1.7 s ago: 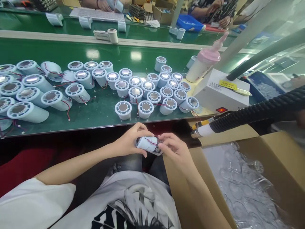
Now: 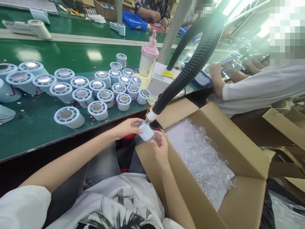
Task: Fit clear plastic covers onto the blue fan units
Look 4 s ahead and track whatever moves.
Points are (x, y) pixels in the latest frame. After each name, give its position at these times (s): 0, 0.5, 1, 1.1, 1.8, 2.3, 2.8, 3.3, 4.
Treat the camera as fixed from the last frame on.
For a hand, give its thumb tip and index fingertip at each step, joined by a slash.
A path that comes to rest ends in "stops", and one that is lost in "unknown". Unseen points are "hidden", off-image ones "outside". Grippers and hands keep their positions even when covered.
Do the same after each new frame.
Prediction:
light blue fan unit: (146, 132) (128, 147) (137, 149) (136, 152) (129, 156) (123, 161) (124, 153) (125, 153) (124, 160)
clear plastic cover: (147, 133) (156, 155) hidden hidden hidden hidden hidden hidden hidden
clear plastic cover: hidden hidden hidden hidden hidden (136, 142) (130, 152) (130, 152) (130, 157)
left hand: (145, 132)/(146, 123) (128, 153)/(127, 137) (139, 140)/(140, 145) (138, 141)/(141, 144) (130, 142)/(131, 147) (129, 150)/(131, 151) (129, 165)/(131, 142) (125, 160)/(129, 139) (124, 175)/(130, 142)
right hand: (150, 138)/(153, 132) (163, 165)/(165, 152) outside outside (199, 166)/(198, 173) (143, 147)/(131, 144) (133, 145)/(140, 151) (136, 161)/(133, 150) (136, 169)/(135, 150)

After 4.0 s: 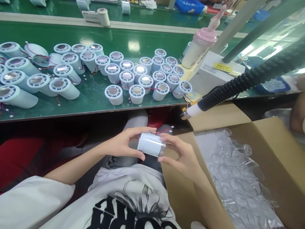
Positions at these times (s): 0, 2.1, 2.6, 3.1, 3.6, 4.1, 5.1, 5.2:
light blue fan unit: (150, 144) hidden hidden (19, 51) stops
light blue fan unit: (37, 54) hidden (41, 68) (70, 97) (141, 134) (148, 137) (147, 144) (147, 145)
clear plastic cover: (153, 145) hidden hidden (20, 52) stops
left hand: (144, 159)/(156, 131) (43, 50)/(34, 53) (55, 56)/(46, 58) (71, 79)/(90, 95) (147, 141)/(147, 129) (146, 148)/(153, 127) (141, 158)/(154, 132) (140, 159)/(154, 132)

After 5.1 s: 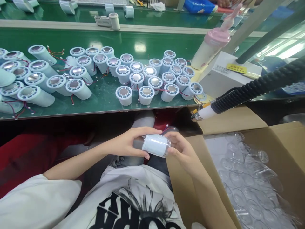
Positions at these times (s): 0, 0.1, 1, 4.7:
light blue fan unit: (155, 145) (155, 146) (155, 148) (151, 50)
clear plastic cover: (158, 146) (158, 146) (158, 149) (151, 50)
left hand: (148, 159)/(162, 133) (147, 160)/(162, 133) (145, 162)/(161, 138) (139, 121)/(145, 133)
right hand: (166, 146)/(165, 137) (167, 142)/(164, 138) (166, 130)/(153, 152) unknown

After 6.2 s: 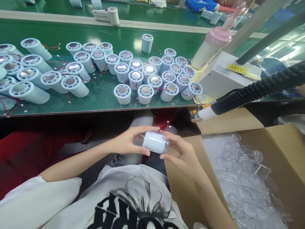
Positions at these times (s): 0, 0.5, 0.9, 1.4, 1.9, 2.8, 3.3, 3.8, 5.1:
light blue fan unit: (154, 142) (155, 145) (155, 145) (156, 147) (155, 145) (122, 39) (121, 44) (151, 40) (151, 40)
light blue fan unit: (122, 94) (122, 94) (122, 94) (122, 94) (122, 94) (122, 94) (122, 94) (116, 100) (145, 137)
clear plastic cover: (157, 142) (159, 146) (158, 146) (159, 148) (157, 145) (121, 40) (121, 46) (151, 41) (151, 41)
clear plastic cover: hidden hidden hidden hidden hidden hidden hidden (183, 148) (153, 139)
left hand: (149, 154)/(160, 129) (148, 159)/(162, 133) (147, 159)/(161, 133) (144, 161)/(161, 136) (147, 158)/(158, 132) (158, 98)/(154, 102) (119, 31)/(110, 30) (116, 99)/(117, 95) (150, 148)/(152, 132)
right hand: (160, 155)/(162, 138) (163, 154)/(164, 138) (165, 145)/(164, 139) (167, 135)/(156, 146) (159, 160)/(163, 135) (223, 157)/(220, 153) unknown

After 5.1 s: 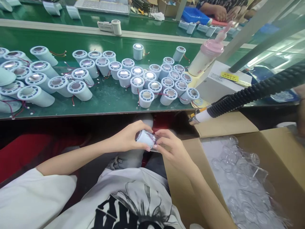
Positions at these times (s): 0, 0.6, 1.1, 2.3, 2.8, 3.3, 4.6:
light blue fan unit: (146, 139) (150, 140) (152, 146) (171, 132) (174, 129) (175, 134) (167, 149)
clear plastic cover: (153, 142) (154, 142) (155, 147) (174, 134) (179, 131) (181, 136) (173, 150)
left hand: (151, 150)/(153, 135) (148, 151)/(155, 131) (145, 160)/(159, 134) (168, 136)/(175, 121) (171, 133)/(179, 119) (170, 139)/(184, 124) (163, 163)/(175, 136)
right hand: (155, 145)/(155, 149) (156, 150)/(158, 141) (159, 155)/(161, 141) (183, 136)/(176, 134) (189, 130)/(181, 129) (189, 137)/(184, 133) (172, 163)/(182, 150)

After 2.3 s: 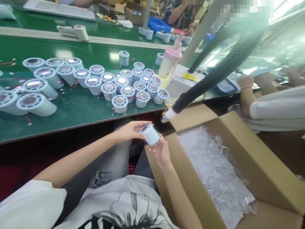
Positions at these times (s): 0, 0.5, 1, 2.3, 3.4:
light blue fan unit: (150, 134) (154, 130) (155, 135) (147, 152) (113, 172)
clear plastic cover: (152, 136) (155, 132) (157, 136) (149, 153) (149, 162)
left hand: (146, 139)/(152, 123) (148, 136)/(155, 120) (147, 141)/(158, 125) (140, 168)/(150, 138) (113, 186)/(116, 159)
right hand: (160, 135)/(154, 135) (163, 130)/(158, 129) (164, 136)/(161, 133) (151, 164)/(155, 151) (162, 170)/(158, 156)

